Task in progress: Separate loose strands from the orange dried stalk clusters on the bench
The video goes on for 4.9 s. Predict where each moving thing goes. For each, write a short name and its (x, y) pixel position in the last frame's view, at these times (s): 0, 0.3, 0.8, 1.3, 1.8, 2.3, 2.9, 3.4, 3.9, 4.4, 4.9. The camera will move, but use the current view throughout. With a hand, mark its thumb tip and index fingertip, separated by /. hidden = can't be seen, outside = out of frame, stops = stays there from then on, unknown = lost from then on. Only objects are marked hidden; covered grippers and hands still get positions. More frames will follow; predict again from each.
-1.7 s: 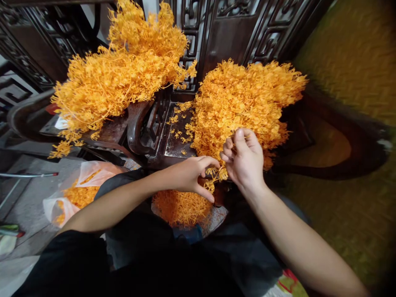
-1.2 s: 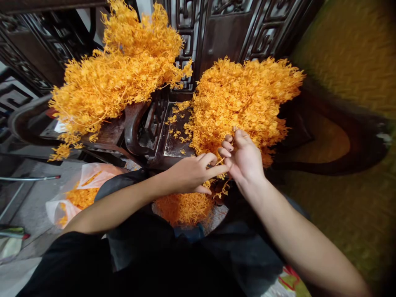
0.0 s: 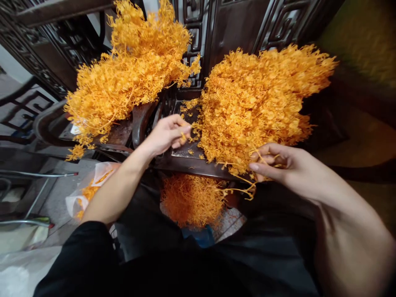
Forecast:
orange branching sprig: (251, 176) (239, 176) (235, 165) (235, 171) (239, 163) (249, 166) (233, 197) (218, 186) (213, 187) hidden hidden
left hand: (198, 127)/(188, 131) (203, 127)/(202, 127) (248, 162)/(245, 150) (238, 168)/(229, 157) (234, 163)/(224, 159) (225, 158)/(230, 135) (198, 125)/(200, 127) unknown
right hand: (242, 169)/(248, 165) (239, 166)/(242, 165) (239, 153)/(244, 164) (232, 156)/(239, 162) (239, 146)/(246, 147) (241, 153)/(242, 146) (216, 183)/(226, 195) (203, 215)/(190, 189) (204, 203)/(191, 191) (190, 204)/(183, 199) (105, 131)/(101, 132)

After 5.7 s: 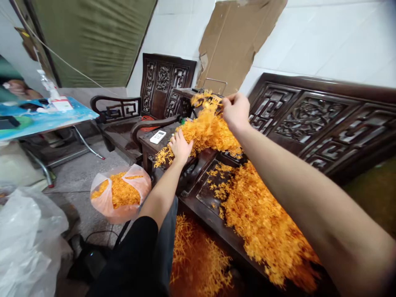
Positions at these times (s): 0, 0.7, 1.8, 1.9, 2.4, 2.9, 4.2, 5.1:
orange branching sprig: (207, 101) (379, 61) (268, 209) (267, 210) (259, 216) (255, 215) (268, 238) (273, 241)
left hand: (192, 139)/(181, 129) (191, 144)/(182, 131) (274, 208)/(277, 201) (279, 210)/(283, 203) (272, 212)/(259, 202) (263, 218)/(259, 213) (265, 215)/(261, 213) (262, 219)/(267, 208)
right hand: (222, 102)/(222, 104) outside (277, 207)/(274, 204) (278, 208)/(275, 206) (267, 217)/(262, 213) (258, 215)/(261, 214) (261, 216)/(259, 221) (264, 214)/(267, 227)

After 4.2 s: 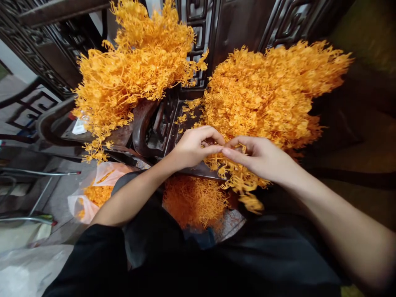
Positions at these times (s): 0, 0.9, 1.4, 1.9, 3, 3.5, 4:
orange branching sprig: (235, 173) (244, 170) (247, 170) (258, 147) (240, 158) (235, 160) (246, 162)
left hand: (226, 149)/(223, 147) (228, 151)/(231, 134) (212, 128)/(208, 142) (214, 141)/(201, 140) (237, 158)/(234, 142) (220, 129)/(218, 138) (197, 120)/(198, 127)
right hand: (221, 154)/(224, 157) (226, 146)/(236, 157) (236, 142)/(248, 153) (255, 119)/(267, 129) (248, 121)/(257, 134) (218, 148)/(226, 160) (238, 146)/(247, 157)

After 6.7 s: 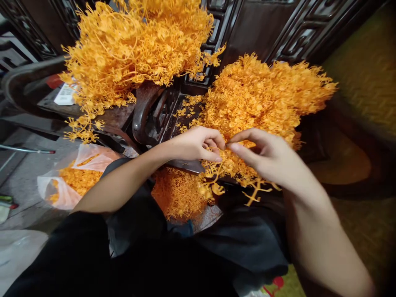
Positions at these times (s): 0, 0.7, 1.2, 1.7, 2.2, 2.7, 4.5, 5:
orange branching sprig: (235, 169) (236, 176) (255, 181) (248, 173) (259, 180) (250, 175) (255, 170) (249, 166)
left hand: (221, 160)/(223, 151) (217, 147)/(205, 155) (214, 118)/(220, 124) (244, 147)/(239, 138) (205, 146)/(197, 152) (208, 124)/(208, 112) (203, 121)/(195, 112) (223, 170)/(221, 170)
right hand: (235, 144)/(236, 151) (229, 163)/(240, 174) (255, 160)/(269, 176) (243, 149)/(246, 161) (264, 159)/(265, 165) (237, 151)/(244, 156) (236, 155)/(253, 157) (240, 151)/(257, 155)

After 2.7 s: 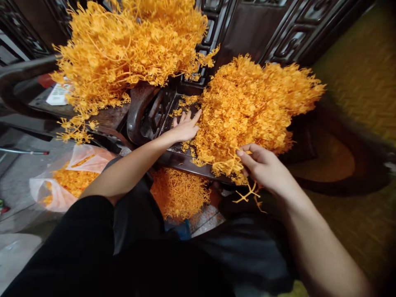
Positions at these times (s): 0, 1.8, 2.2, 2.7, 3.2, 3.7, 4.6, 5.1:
orange branching sprig: (243, 175) (247, 170) (242, 166) (262, 174) (280, 196) (236, 187) (219, 139) (262, 130)
left hand: (203, 125)/(203, 113) (198, 122)/(191, 113) (217, 170)/(215, 170) (206, 164)/(219, 138) (214, 158)/(220, 120) (215, 167)/(231, 135) (212, 128)/(208, 100) (214, 122)/(213, 108)
right hand: (230, 152)/(238, 157) (229, 156)/(245, 157) (232, 151)/(249, 155) unknown

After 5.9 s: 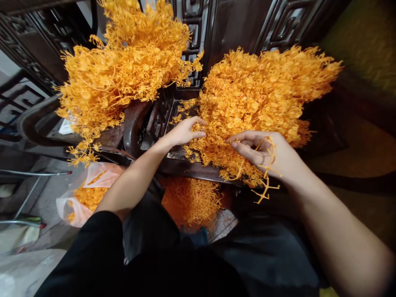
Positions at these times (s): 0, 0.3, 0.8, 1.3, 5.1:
orange branching sprig: (260, 165) (265, 173) (231, 209) (224, 210) (253, 178)
left hand: (204, 134)/(206, 126) (200, 130)/(204, 125) (196, 130)/(190, 126) (194, 128)/(194, 125) (193, 219)/(191, 217)
right hand: (229, 145)/(227, 145) (227, 155)/(225, 158) (206, 209)/(206, 209) (199, 195)/(191, 195) (217, 162)/(232, 163)

